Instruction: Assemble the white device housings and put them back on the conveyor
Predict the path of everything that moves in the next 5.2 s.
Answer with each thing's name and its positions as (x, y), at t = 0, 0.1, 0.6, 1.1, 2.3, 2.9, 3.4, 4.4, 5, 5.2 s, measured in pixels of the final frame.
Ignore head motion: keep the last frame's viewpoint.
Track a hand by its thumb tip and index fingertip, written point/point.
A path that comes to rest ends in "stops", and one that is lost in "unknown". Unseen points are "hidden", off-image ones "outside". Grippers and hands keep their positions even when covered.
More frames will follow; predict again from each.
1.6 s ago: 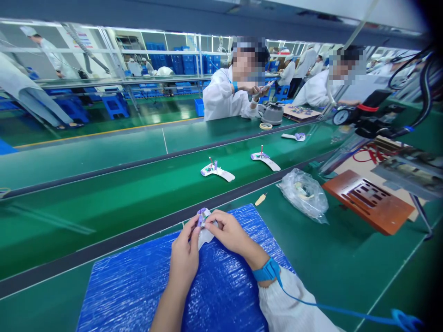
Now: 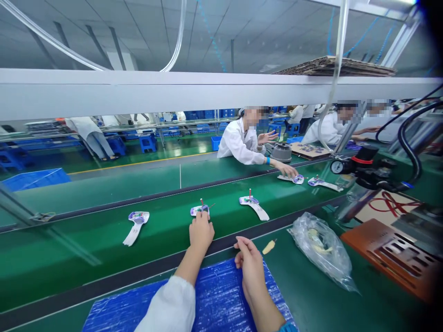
white and purple device housing: (201, 213) (213, 227) (208, 257) (199, 265) (206, 263) (210, 261) (209, 261) (130, 224) stops
white and purple device housing: (254, 206) (254, 206) (254, 206) (254, 206) (254, 206) (254, 206) (254, 206) (215, 263) (211, 262) (211, 264)
left hand: (210, 225)/(211, 221) (206, 240)/(210, 235) (217, 264)/(212, 258) (205, 257)/(204, 253) (207, 261)/(211, 244) (207, 261)/(211, 243) (202, 256)/(204, 240) (201, 271)/(216, 244) (213, 261)/(208, 256) (207, 257)/(204, 248)
right hand: (239, 238)/(237, 237) (241, 236)/(238, 234) (217, 253)/(213, 254) (213, 256)/(210, 260) (213, 261)/(211, 266) (214, 261)/(209, 267) (215, 254)/(212, 255) (219, 248)/(213, 249) (218, 249)/(215, 254) (214, 254)/(212, 258)

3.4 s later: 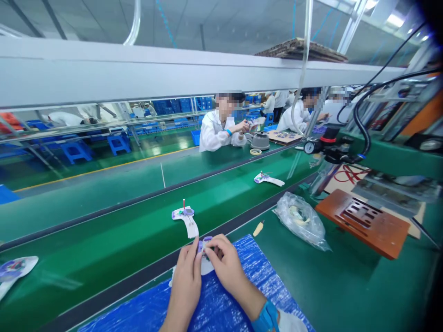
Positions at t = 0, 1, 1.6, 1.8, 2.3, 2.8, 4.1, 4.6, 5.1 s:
white and purple device housing: (204, 257) (105, 237) stops
white and purple device housing: (187, 219) (210, 257) (207, 256) (207, 258) (208, 257) (209, 258) (139, 231) stops
white and purple device housing: (269, 179) (269, 179) (269, 179) (269, 179) (269, 179) (269, 179) (243, 197) (245, 291) (167, 314)
left hand: (197, 252)/(197, 236) (198, 267)/(209, 238) (208, 255)/(202, 251) (201, 253)/(197, 244) (201, 255)/(204, 242) (201, 256)/(205, 241) (232, 205)/(227, 205) (196, 271)/(203, 263) (206, 288)/(202, 273)
right hand: (209, 248)/(206, 249) (213, 241)/(207, 243) (212, 242)/(209, 248) (208, 248)/(207, 253) (207, 252)/(206, 256) (208, 253)/(207, 259) (247, 220)/(243, 220) (225, 232)/(225, 237) (204, 267)/(203, 272)

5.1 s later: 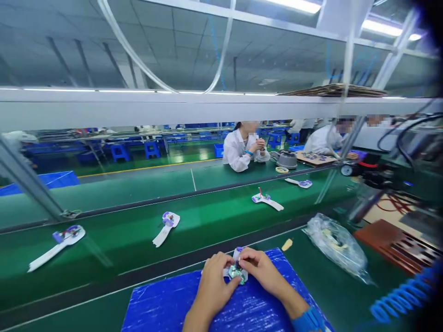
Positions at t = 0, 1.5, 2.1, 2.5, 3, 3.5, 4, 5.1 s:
white and purple device housing: (234, 268) (247, 248) (261, 247) (264, 249) (255, 249) (257, 249) (249, 244) (254, 245)
left hand: (239, 282)/(235, 267) (233, 268)/(228, 244) (237, 263)/(224, 246) unknown
right hand: (239, 260)/(238, 265) (240, 249)/(240, 255) (240, 247)/(240, 255) (237, 248)/(236, 254) (234, 257)/(233, 265) (235, 256)/(232, 255) (234, 254)/(232, 261) (235, 253)/(233, 259)

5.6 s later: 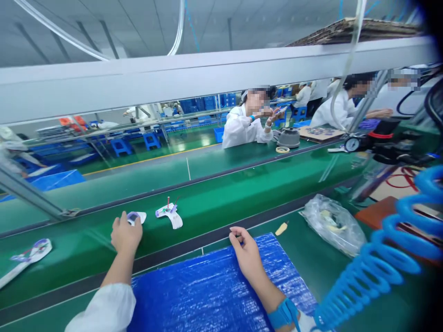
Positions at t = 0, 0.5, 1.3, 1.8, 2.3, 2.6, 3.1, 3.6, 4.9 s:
white and purple device housing: (135, 219) (109, 234) stops
white and purple device housing: (170, 215) (204, 225) (226, 246) (224, 246) (225, 247) (223, 248) (217, 247) (216, 248) (135, 224)
left hand: (142, 215)/(132, 211) (196, 234)/(194, 215) (230, 258)/(223, 237) (230, 259)/(232, 243) (218, 243)/(208, 232) (217, 244)/(213, 239) (218, 247)/(220, 234) (218, 247)/(222, 234) (200, 213)/(195, 208)
right hand: (230, 234)/(229, 230) (236, 230)/(233, 223) (228, 242)/(227, 245) (230, 235)/(232, 241) (225, 240)/(227, 245) (224, 243)/(224, 248) (223, 246)/(222, 251) (224, 246)/(222, 251) (249, 224)/(244, 224)

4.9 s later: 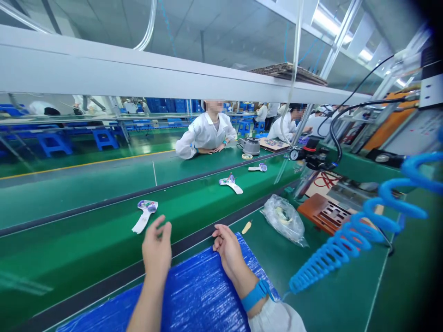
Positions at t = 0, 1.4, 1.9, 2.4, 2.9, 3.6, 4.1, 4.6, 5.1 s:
white and purple device housing: (231, 184) (188, 291) (182, 325) (208, 271) (217, 255) (217, 253) stops
left hand: (169, 222)/(163, 216) (193, 258)/(200, 241) (188, 248)/(194, 239) (208, 249)/(207, 250) (222, 261)/(217, 257) (213, 257)/(211, 240) (211, 246)/(213, 233) stops
right hand: (220, 227)/(215, 227) (215, 257)/(211, 243) outside/(202, 299) (219, 239)/(223, 256) (226, 232)/(221, 246) (214, 251)/(214, 257) (215, 247)/(215, 251) stops

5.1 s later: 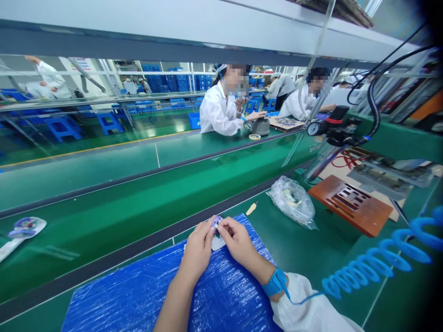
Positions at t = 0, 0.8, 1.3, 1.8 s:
white and purple device housing: (216, 234) (217, 235) (217, 233) (223, 227)
right hand: (218, 227)/(219, 233) (219, 225)/(220, 230) (219, 224)/(218, 228) (228, 216)/(228, 222)

